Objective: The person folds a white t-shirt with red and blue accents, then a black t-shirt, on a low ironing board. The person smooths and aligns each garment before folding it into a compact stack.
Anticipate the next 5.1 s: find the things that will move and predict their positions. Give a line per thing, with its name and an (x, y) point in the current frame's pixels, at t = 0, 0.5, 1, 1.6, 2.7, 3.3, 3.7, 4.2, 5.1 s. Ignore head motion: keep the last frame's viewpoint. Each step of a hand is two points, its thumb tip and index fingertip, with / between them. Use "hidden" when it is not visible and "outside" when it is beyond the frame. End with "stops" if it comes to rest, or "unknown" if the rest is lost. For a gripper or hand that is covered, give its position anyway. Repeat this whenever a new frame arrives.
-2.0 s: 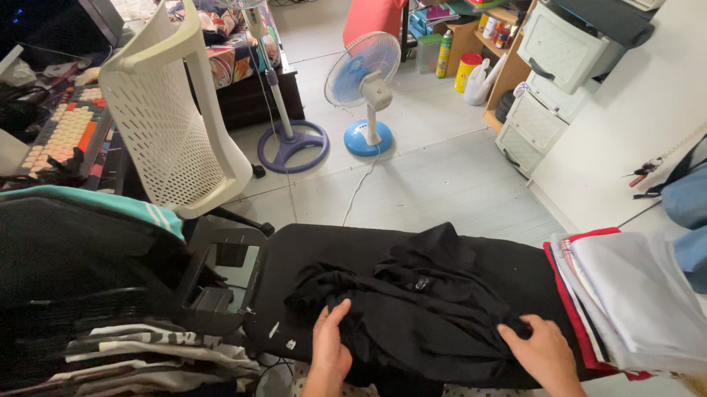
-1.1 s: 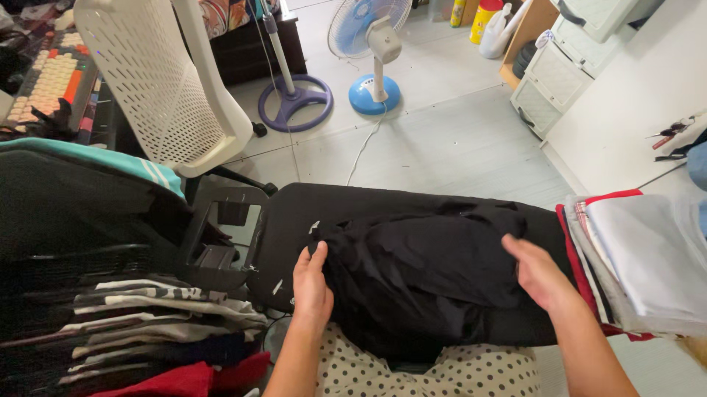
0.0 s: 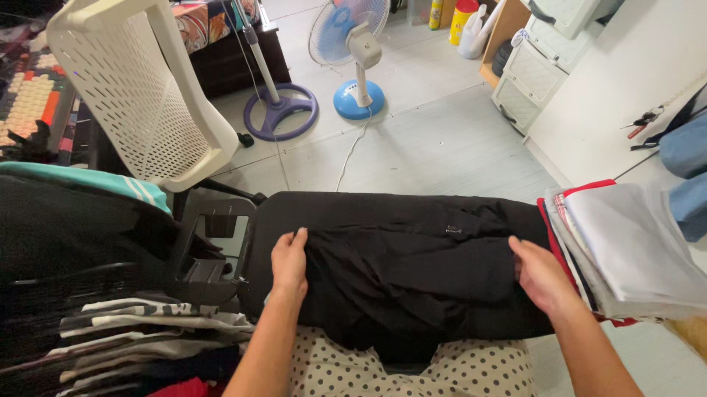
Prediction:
black V-neck t-shirt: (411, 278) (422, 160) (405, 266) (411, 271) (401, 279) (403, 280) stops
left hand: (301, 228)/(304, 231) (244, 154)/(246, 162) (289, 328)/(283, 331) (292, 248)/(281, 250) (341, 224)/(338, 215) (341, 236)/(338, 231) (339, 237)/(337, 233) (340, 228)/(334, 224) (309, 227)/(304, 223)
right hand: (515, 240)/(505, 247) (599, 142)/(581, 143) (529, 303)/(532, 317) (521, 252)/(540, 255) (453, 220)/(457, 208) (456, 233)/(461, 226) (470, 243)/(476, 241) (472, 227)/(481, 218) (497, 215)/(502, 211)

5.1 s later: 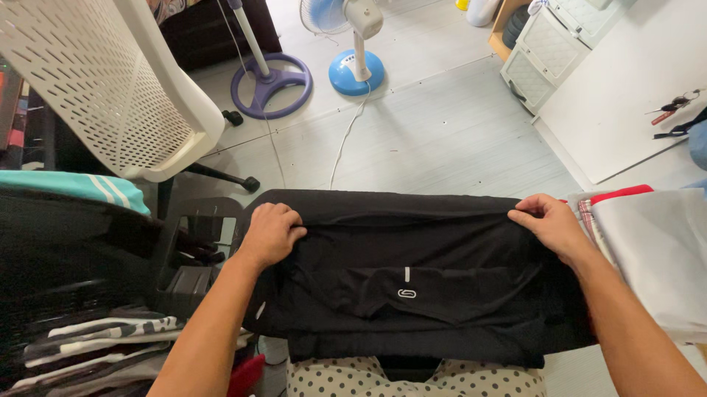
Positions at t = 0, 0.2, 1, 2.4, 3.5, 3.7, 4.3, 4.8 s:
black V-neck t-shirt: (411, 285) (411, 285) (410, 279) (414, 281) (411, 277) (412, 277) (421, 283) (445, 329)
left hand: (303, 231)/(298, 226) (303, 224)/(289, 223) (290, 217)/(285, 214) (317, 231)/(310, 232) (314, 333)/(301, 338) (306, 331)/(301, 335) (287, 324)/(282, 307) (248, 291)/(244, 267)
right hand: (510, 215)/(516, 210) (510, 221)/(514, 210) (518, 212)/(521, 203) (495, 263)/(497, 251) (530, 327)/(551, 333) (537, 318)/(545, 334) (570, 310)/(568, 299) (641, 276)/(632, 265)

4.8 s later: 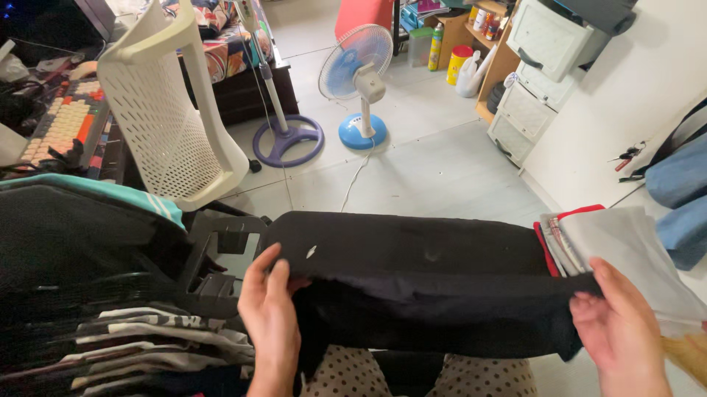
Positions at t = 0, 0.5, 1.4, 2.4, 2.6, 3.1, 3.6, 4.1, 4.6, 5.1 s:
black V-neck t-shirt: (436, 309) (414, 218) (411, 284) (410, 281) (407, 272) (404, 269) (401, 271) (414, 278) (419, 283) (420, 281)
left hand: (278, 264)/(276, 248) (266, 229)/(264, 214) (307, 331)/(291, 328) (307, 242)/(300, 249) (297, 242)/(292, 247) (289, 245)/(283, 239) (308, 242)/(278, 230) (476, 288)/(469, 267) (501, 295)/(488, 265) (501, 295)/(488, 265)
right hand: (601, 272)/(593, 264) (575, 240)/(568, 234) (520, 340)/(525, 331) (380, 248)/(375, 234) (337, 239)/(338, 215) (330, 243)/(337, 214) (331, 242)/(335, 214) (539, 268)/(548, 260) (522, 266)/(534, 266) (541, 272)/(542, 258)

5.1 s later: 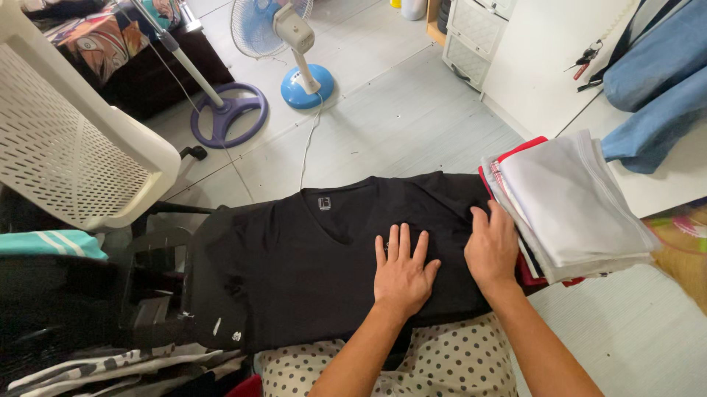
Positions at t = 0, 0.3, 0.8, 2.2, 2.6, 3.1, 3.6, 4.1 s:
left hand: (438, 260)/(423, 229) (438, 261)/(423, 230) (437, 260)/(422, 229) (435, 260)/(421, 229) (398, 246)/(384, 222) (200, 271)/(183, 285) (213, 278)/(194, 290) (275, 271)/(251, 255)
right hand: (479, 224)/(478, 209) (479, 203)/(477, 183) (470, 200)/(472, 194) (479, 205)/(482, 203) (458, 208)/(459, 187) (421, 237)/(437, 209) (435, 235)/(449, 207) (477, 202)/(473, 183)

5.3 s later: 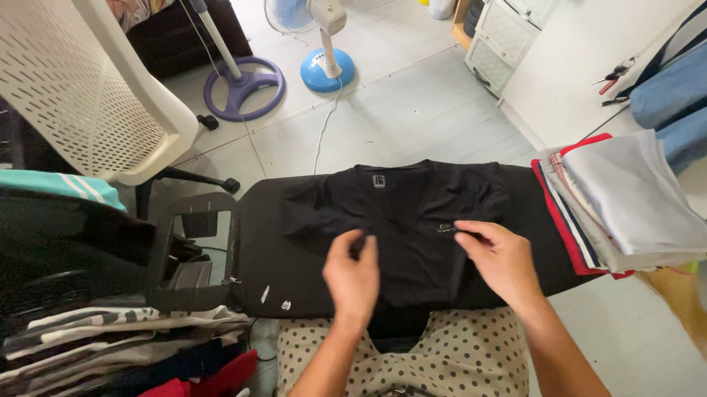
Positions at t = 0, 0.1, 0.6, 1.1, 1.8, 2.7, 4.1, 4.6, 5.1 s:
black V-neck t-shirt: (400, 232) (406, 224) (411, 216) (409, 215) (430, 197) (381, 186) (380, 238) (380, 240) (377, 245)
left hand: (371, 243)/(360, 236) (404, 237)/(396, 223) (419, 239)/(414, 230) (423, 249)/(416, 241) (386, 251)/(367, 251) (315, 240)/(318, 223) (405, 244)/(395, 216) (412, 222)/(405, 198) (415, 211)/(402, 186)
right hand: (462, 241)/(464, 225) (442, 239)/(439, 221) (433, 244)/(426, 224) (427, 234)/(421, 219) (489, 173)/(497, 158) (458, 214)/(462, 200) (438, 228)/(453, 235) (431, 231)/(437, 223) (430, 239)/(446, 210)

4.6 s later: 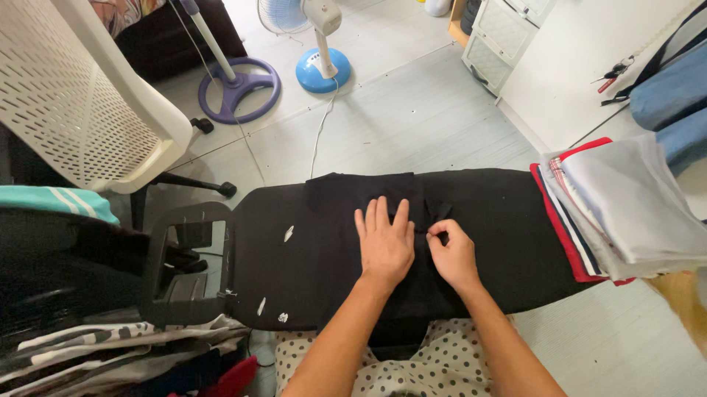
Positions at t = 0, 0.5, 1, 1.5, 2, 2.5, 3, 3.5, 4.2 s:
black V-neck t-shirt: (378, 245) (375, 250) (376, 248) (365, 247) (368, 246) (368, 244) (374, 238) (377, 235) (384, 259)
left hand: (410, 227)/(402, 203) (412, 215)/(399, 190) (409, 222)/(399, 194) (312, 293)/(325, 274) (308, 299)/(325, 280) (309, 295)/(326, 280) (320, 269)/(322, 264) (326, 258)/(324, 252) (373, 221)/(376, 199)
right hand: (429, 235)/(435, 227) (428, 243)/(444, 213) (426, 242)/(444, 205) (399, 242)/(390, 225) (425, 262)/(405, 248) (427, 276)/(399, 263) (426, 244)/(418, 239) (414, 267)/(414, 251) (410, 231)/(428, 220)

